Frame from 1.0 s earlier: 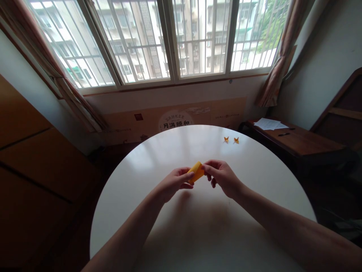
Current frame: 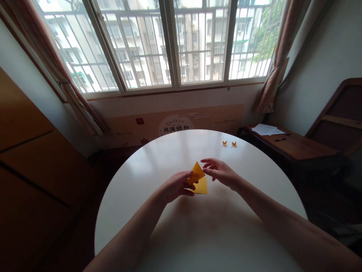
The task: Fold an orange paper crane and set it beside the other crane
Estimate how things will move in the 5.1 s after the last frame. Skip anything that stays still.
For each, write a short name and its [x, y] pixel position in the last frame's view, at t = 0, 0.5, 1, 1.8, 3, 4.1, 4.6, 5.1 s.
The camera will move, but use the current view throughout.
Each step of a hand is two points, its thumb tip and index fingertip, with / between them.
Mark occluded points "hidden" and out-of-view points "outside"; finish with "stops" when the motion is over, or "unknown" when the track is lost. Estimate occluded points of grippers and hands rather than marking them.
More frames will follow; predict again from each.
orange square paper sheet: [196, 173] [215, 152] [218, 152] [209, 160] [194, 192] [196, 194] [196, 193] [195, 190]
orange square paper sheet: [201, 187] [202, 186] [185, 177] [138, 182] [135, 180] stops
left hand: [195, 171]/[199, 177] [210, 190]/[205, 175] [202, 194]/[197, 176] [144, 185]/[145, 176] [189, 177]/[189, 178] [189, 195]/[194, 181] [189, 196]/[198, 181] [192, 188]/[193, 180]
right hand: [202, 169]/[200, 163] [219, 152]/[220, 153] [221, 152]/[223, 153] [212, 159]/[213, 161] [208, 165]/[208, 168] [208, 169]/[206, 170] [204, 189]/[204, 190] [202, 187]/[201, 187]

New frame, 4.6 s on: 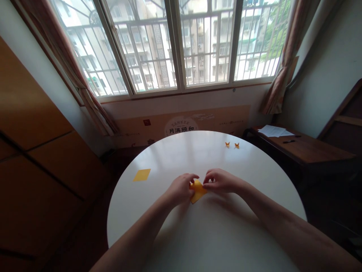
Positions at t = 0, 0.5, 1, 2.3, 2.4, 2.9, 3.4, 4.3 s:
orange square paper sheet: [197, 190] [196, 188] [195, 170] [193, 167] [193, 168] [197, 170] [196, 176] [199, 180]
left hand: [190, 193]/[200, 179] [193, 186]/[195, 179] [192, 170]/[193, 174] [190, 168]/[192, 170] [190, 167]/[191, 170] [193, 170]/[195, 172] [194, 169]/[194, 168] [199, 176]/[199, 178]
right hand: [205, 187]/[205, 188] [203, 185]/[202, 185] [215, 156]/[207, 166] [208, 166]/[208, 160] [206, 169]/[204, 162] [203, 176]/[200, 174] [200, 177]/[202, 178] [200, 176]/[204, 172]

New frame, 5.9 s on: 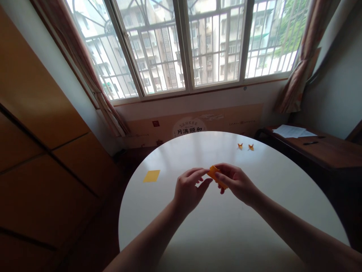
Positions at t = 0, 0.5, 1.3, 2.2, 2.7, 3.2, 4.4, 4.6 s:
orange square paper sheet: [216, 175] [217, 176] [221, 181] [222, 186] [220, 182] [220, 182] [221, 185] [221, 185]
left hand: [210, 179]/[211, 171] [212, 182]/[213, 175] [215, 178]/[213, 179] [216, 181]/[216, 184] [213, 179]/[214, 178] stops
right hand: [215, 174]/[210, 171] [217, 176]/[212, 174] [215, 178]/[215, 178] [217, 179]/[216, 182] [216, 180]/[214, 182] [216, 179]/[214, 181] [212, 182]/[216, 188] [212, 182]/[217, 188]

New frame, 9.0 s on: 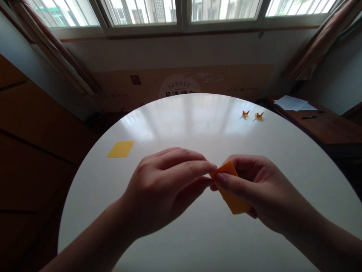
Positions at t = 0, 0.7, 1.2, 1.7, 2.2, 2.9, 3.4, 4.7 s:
orange square paper sheet: [231, 188] [230, 187] [231, 187] [231, 185] [227, 184] [221, 182] [219, 180] [197, 163]
left hand: [212, 181]/[220, 177] [213, 180]/[221, 177] [213, 180]/[221, 177] [208, 174]/[209, 170] [213, 174]/[210, 181] [209, 172]/[205, 177] [209, 167]/[203, 171] [192, 149]/[190, 155]
right hand: [208, 182]/[218, 190] [207, 184]/[222, 190] [208, 186]/[223, 192] [213, 176]/[218, 184] [209, 178]/[217, 188] [215, 165]/[214, 173] [219, 150]/[219, 166] [207, 167]/[210, 174]

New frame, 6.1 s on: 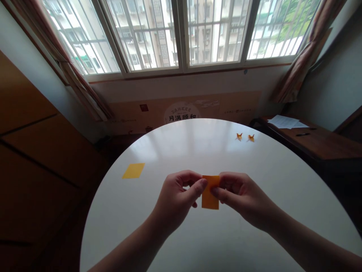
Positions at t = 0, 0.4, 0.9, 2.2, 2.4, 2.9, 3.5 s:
left hand: [211, 181]/[208, 187] [213, 185]/[212, 192] [212, 184]/[214, 190] [213, 186]/[213, 192] [215, 187]/[213, 194] [215, 185]/[213, 191] [215, 189]/[215, 191]
right hand: [210, 189]/[210, 196] [214, 189]/[213, 199] [213, 190]/[214, 201] [213, 191]/[215, 202] [212, 192]/[215, 202] [213, 191]/[215, 203] [213, 189]/[214, 190]

